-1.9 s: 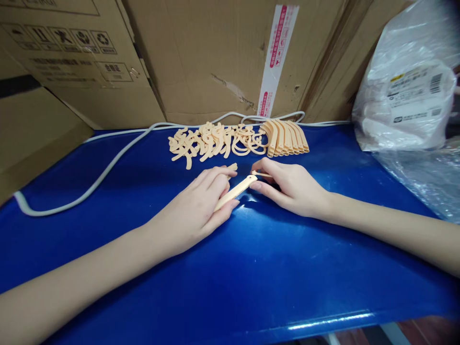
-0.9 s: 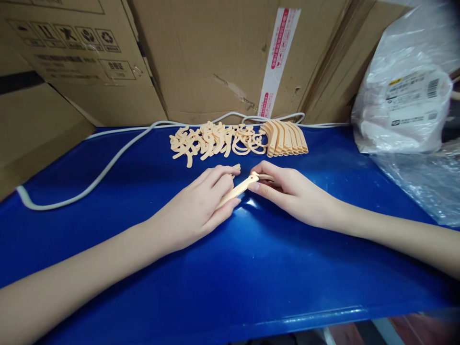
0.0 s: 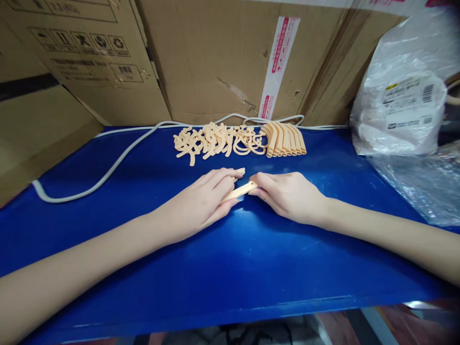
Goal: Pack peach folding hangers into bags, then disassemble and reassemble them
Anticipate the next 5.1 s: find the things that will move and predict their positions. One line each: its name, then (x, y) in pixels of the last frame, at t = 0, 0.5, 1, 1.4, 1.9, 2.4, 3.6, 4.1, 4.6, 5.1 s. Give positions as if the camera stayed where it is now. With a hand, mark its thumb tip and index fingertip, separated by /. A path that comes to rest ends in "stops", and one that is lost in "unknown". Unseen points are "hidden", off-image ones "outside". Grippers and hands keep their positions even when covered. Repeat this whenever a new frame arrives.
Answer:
left hand: (236, 199)/(238, 198) (237, 199)/(240, 195) (235, 201)/(235, 201) (236, 201)/(239, 197) (236, 202)/(237, 202) (236, 202)/(235, 203) (237, 203)/(234, 208) (237, 203)/(232, 210) (239, 202)/(240, 202) (240, 202)/(235, 207)
right hand: (250, 192)/(255, 191) (250, 191)/(252, 189) (250, 192)/(249, 191) (250, 190)/(249, 192) (252, 192)/(249, 191) (254, 194)/(256, 192) (256, 196)/(248, 181) (255, 196)/(245, 179) (252, 197)/(245, 182) (247, 197)/(249, 190)

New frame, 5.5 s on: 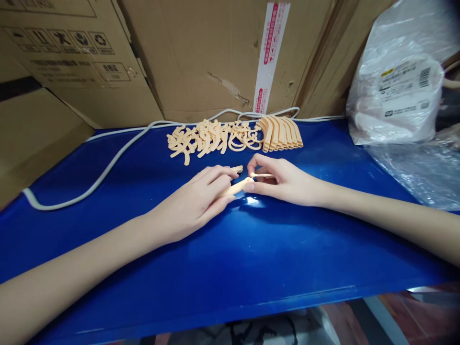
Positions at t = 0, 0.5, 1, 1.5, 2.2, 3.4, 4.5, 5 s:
left hand: (233, 196)/(236, 196) (230, 190)/(224, 199) (231, 192)/(229, 195) (230, 194)/(232, 194) (229, 193)/(225, 201) (232, 197)/(228, 201) stops
right hand: (242, 187)/(252, 181) (250, 172)/(248, 176) (243, 182)/(252, 186) (244, 182)/(255, 188) (243, 184)/(254, 191) (245, 186)/(257, 191) (246, 191)/(258, 186) (247, 194)/(263, 191)

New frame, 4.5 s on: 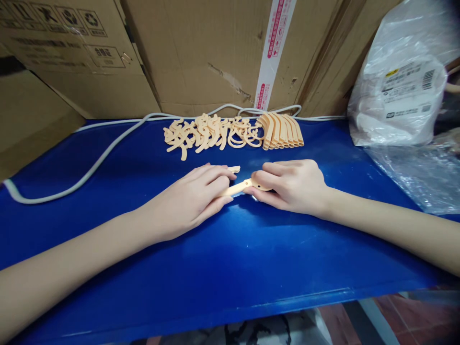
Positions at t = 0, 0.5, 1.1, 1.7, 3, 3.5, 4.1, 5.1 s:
peach folding hanger: (240, 187) (240, 191) (228, 204) (230, 193) (226, 192) (226, 191) (224, 192) (236, 192)
left hand: (230, 199)/(227, 201) (230, 199)/(226, 202) (225, 189)/(231, 174) (224, 181)/(226, 169) (223, 188)/(228, 179) (226, 189)/(228, 179) (209, 182)/(231, 172) (220, 201)/(236, 171)
right hand: (247, 190)/(258, 185) (247, 193)/(263, 190) (256, 257)/(271, 217) (251, 223)/(250, 188) (248, 205)/(239, 196) (248, 198)/(236, 191) (252, 189)/(237, 186) (243, 190)/(240, 175)

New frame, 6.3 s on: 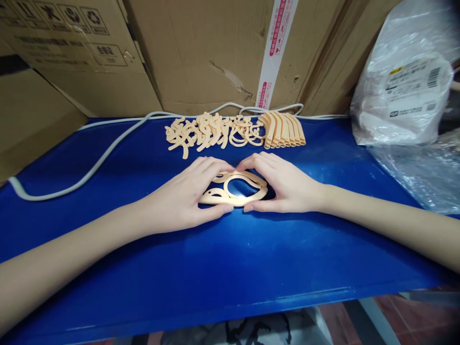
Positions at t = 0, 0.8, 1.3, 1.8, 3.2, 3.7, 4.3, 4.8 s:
peach folding hanger: (233, 189) (195, 176) (192, 168) (192, 165) (191, 163) (186, 159) stops
left hand: (231, 207)/(235, 177) (191, 186)/(194, 171) (189, 175)/(192, 163) (187, 167)/(192, 157) (181, 171)/(191, 150) (226, 199)/(242, 176) (233, 204)/(244, 184) (232, 203)/(243, 183)
right hand: (243, 216)/(238, 176) (243, 205)/(237, 177) (243, 201)/(240, 184) (243, 199)/(240, 183) (244, 199)/(239, 183) (247, 179)/(247, 176) (302, 107)/(302, 112) (276, 111)/(301, 104)

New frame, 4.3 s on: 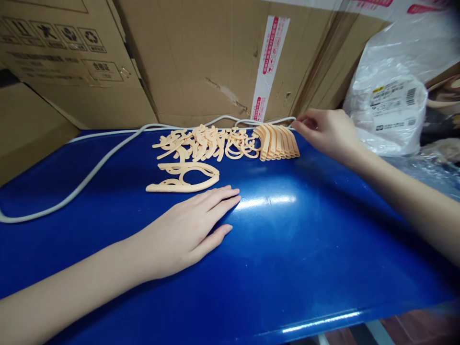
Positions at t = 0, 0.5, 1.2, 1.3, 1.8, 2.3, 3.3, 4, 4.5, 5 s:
pair of curved peach hanger arms: (292, 142) (292, 142) (292, 142) (292, 142) (289, 142) (293, 142) (241, 206) (247, 209) stops
right hand: (296, 124)/(296, 127) (271, 127)/(294, 119) (263, 134)/(273, 126) (269, 129)/(279, 124) (282, 138)/(292, 131) (287, 137)/(294, 132) (262, 215)/(250, 206) (273, 214)/(258, 208) (270, 217)/(255, 206) (271, 218)/(257, 208)

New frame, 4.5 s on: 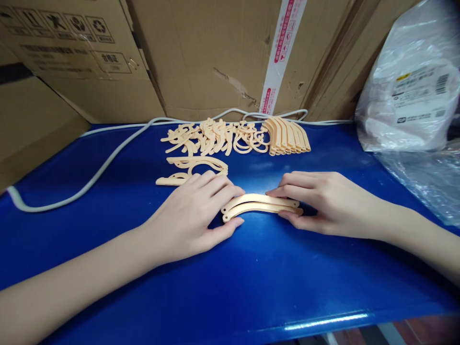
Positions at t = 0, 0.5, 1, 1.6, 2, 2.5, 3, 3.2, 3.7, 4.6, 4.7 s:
peach hanger hook: hidden hidden (262, 141) (255, 142) (254, 137) (268, 131) (279, 176) (279, 180) (278, 177) (284, 175) (283, 175)
left hand: (240, 215)/(243, 200) (239, 215)/(239, 204) (242, 220)/(241, 205) (239, 221)/(238, 208) (238, 221)/(238, 208) (240, 220)/(239, 209) (236, 214)/(233, 208) (238, 212)/(233, 208) (251, 212)/(234, 192) (176, 132)/(163, 142) (176, 133)/(164, 142)
right hand: (285, 212)/(268, 201) (285, 213)/(269, 203) (283, 204)/(273, 193) (254, 152)/(260, 150) (258, 141)/(259, 144) (272, 140)/(277, 147) (285, 192)/(292, 194) (284, 194)/(291, 196) (283, 191)/(289, 191) (292, 185)/(291, 189) (292, 185)/(292, 189)

